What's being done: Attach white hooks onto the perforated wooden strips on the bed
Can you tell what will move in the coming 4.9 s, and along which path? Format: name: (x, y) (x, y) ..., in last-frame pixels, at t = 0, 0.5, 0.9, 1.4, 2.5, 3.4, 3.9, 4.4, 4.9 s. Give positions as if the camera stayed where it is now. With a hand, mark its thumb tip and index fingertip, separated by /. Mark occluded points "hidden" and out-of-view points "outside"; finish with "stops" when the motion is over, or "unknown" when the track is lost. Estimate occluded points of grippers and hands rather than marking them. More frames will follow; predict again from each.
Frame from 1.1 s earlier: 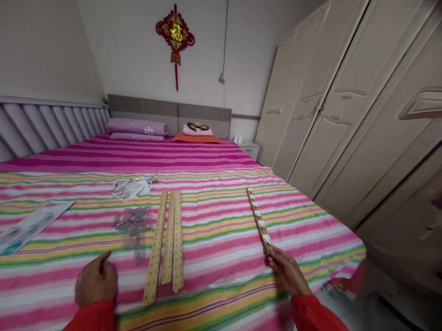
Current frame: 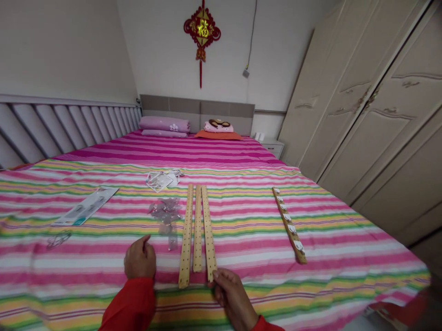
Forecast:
perforated wooden strip: (208, 232) (221, 237) stops
clear adhesive hook: hidden hidden hidden (161, 230) (213, 259) (225, 272) (225, 264) (224, 266) (224, 271)
left hand: (147, 244)/(149, 235) (147, 240)/(149, 236) (160, 229)/(158, 230) (160, 231)/(158, 234) (206, 271)/(213, 270) (224, 269)/(221, 265) (223, 258)/(218, 256) (221, 262)/(219, 257) (217, 266)/(219, 261)
right hand: (215, 270)/(212, 281) (225, 278)/(224, 290) (235, 275)/(233, 284) (232, 276)/(230, 280) (219, 270)/(219, 274) (227, 258)/(228, 256) (226, 250)/(227, 249) (226, 254)/(227, 254) (226, 255)/(228, 256)

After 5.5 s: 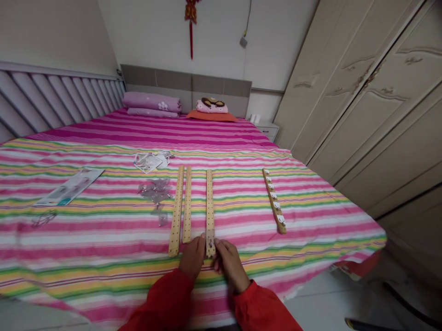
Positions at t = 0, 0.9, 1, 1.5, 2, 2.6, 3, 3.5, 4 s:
clear adhesive hook: hidden hidden hidden (158, 221) (167, 213) (206, 219) (211, 217) stops
left hand: (206, 234)/(208, 248) (208, 228)/(210, 245) (207, 229)/(210, 247) (163, 229)/(167, 223) (162, 212)/(162, 208) (206, 211)/(207, 211) (211, 211)/(208, 208) (209, 213)/(210, 211) (208, 214)/(210, 213)
right hand: (215, 236)/(215, 251) (212, 242)/(216, 253) (213, 241)/(215, 254) (225, 239)/(219, 249) (226, 234)/(223, 247) (214, 220)/(213, 223) stops

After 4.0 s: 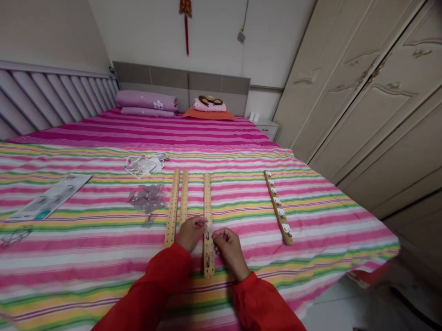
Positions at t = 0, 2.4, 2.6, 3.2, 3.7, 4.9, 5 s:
clear adhesive hook: hidden (169, 230) (184, 237) (209, 236) (212, 214) stops
left hand: (206, 225)/(208, 223) (169, 231)/(167, 227) (187, 233)/(184, 233) (203, 239)/(202, 240) (212, 217)/(208, 216) (206, 216)/(204, 212) (206, 216)/(204, 213)
right hand: (212, 233)/(215, 236) (217, 234)/(216, 234) (203, 248)/(206, 241) (215, 239)/(214, 243) (217, 219)/(218, 219) (213, 215)/(213, 216) (213, 215)/(213, 216)

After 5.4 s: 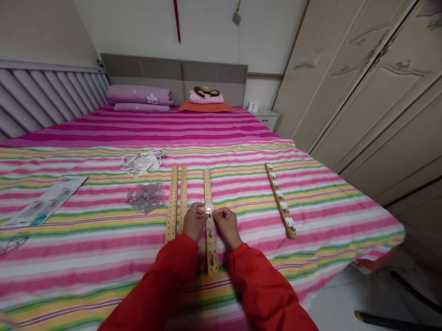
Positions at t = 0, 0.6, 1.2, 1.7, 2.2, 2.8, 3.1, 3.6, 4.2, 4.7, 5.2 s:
clear adhesive hook: hidden hidden hidden hidden (143, 211) (145, 213) (143, 209) (178, 220) (205, 233) (209, 219) (207, 198)
left hand: (207, 214)/(205, 206) (206, 214)/(208, 205) (206, 214)/(209, 207) (183, 212)/(184, 207) (149, 212)/(145, 213) (141, 216)/(139, 213) (139, 218)/(141, 211) (175, 231)/(179, 229) (197, 243)/(204, 250) (202, 215)/(203, 214) (207, 197)/(202, 201)
right hand: (214, 212)/(214, 214) (214, 214)/(208, 205) (212, 214)/(206, 205) (213, 212)/(211, 203) (213, 213)/(208, 209) (213, 213)/(209, 211) (213, 213)/(209, 212) (217, 212)/(214, 213) (210, 224)/(209, 221) (215, 210)/(214, 208) (212, 192)/(213, 193)

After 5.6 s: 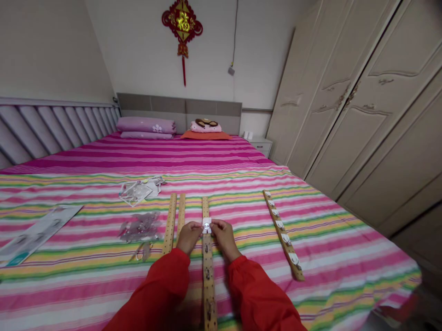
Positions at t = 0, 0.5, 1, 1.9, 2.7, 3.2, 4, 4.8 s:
perforated wooden strip: (207, 257) (207, 257) (207, 257) (207, 258) (208, 266) stops
clear adhesive hook: (207, 226) (207, 226) (206, 228) (205, 232) (206, 245) stops
clear adhesive hook: hidden hidden hidden hidden hidden (140, 251) (177, 234) (206, 218)
left hand: (206, 226)/(203, 228) (206, 228)/(203, 229) (205, 229)/(205, 222) (208, 233)/(209, 222) (155, 256)/(150, 251) (144, 256)/(142, 255) (173, 240)/(170, 236) (205, 221)/(202, 224)
right hand: (210, 225)/(208, 222) (210, 227)/(207, 222) (210, 227)/(208, 218) (206, 228)/(201, 226) (211, 241)/(210, 234) (211, 241)/(211, 235) (218, 237)/(215, 234) (208, 223)/(209, 224)

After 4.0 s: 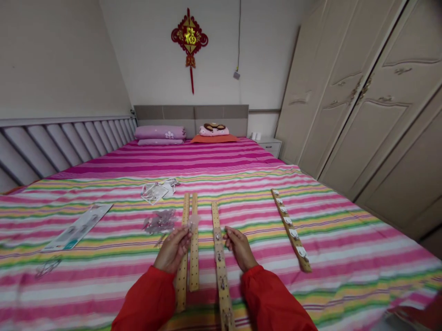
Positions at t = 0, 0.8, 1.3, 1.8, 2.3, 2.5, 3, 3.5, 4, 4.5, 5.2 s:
clear adhesive hook: (192, 225) (217, 213) (216, 218) (216, 220) (216, 221) (216, 222) (216, 222) (216, 222) (216, 222) (216, 222) hidden
clear adhesive hook: hidden hidden hidden hidden hidden hidden hidden hidden (158, 241) (197, 223) (223, 222)
left hand: (189, 230)/(186, 227) (215, 215)/(213, 219) (216, 219)/(214, 220) (214, 221)/(213, 220) (213, 222)/(217, 217) (214, 222)/(217, 217) (217, 222)/(216, 214) (164, 234)/(162, 232) (156, 239)/(157, 242) (199, 217)/(196, 223) (223, 218)/(221, 221)
right hand: (228, 229)/(225, 228) (219, 216)/(220, 218) (219, 220)/(220, 221) (219, 221)/(220, 221) (219, 222)/(215, 216) (220, 223)/(214, 216) (219, 219)/(216, 211) (222, 219)/(221, 214) (223, 218)/(222, 216) (227, 216)/(222, 217) (227, 217)/(225, 215)

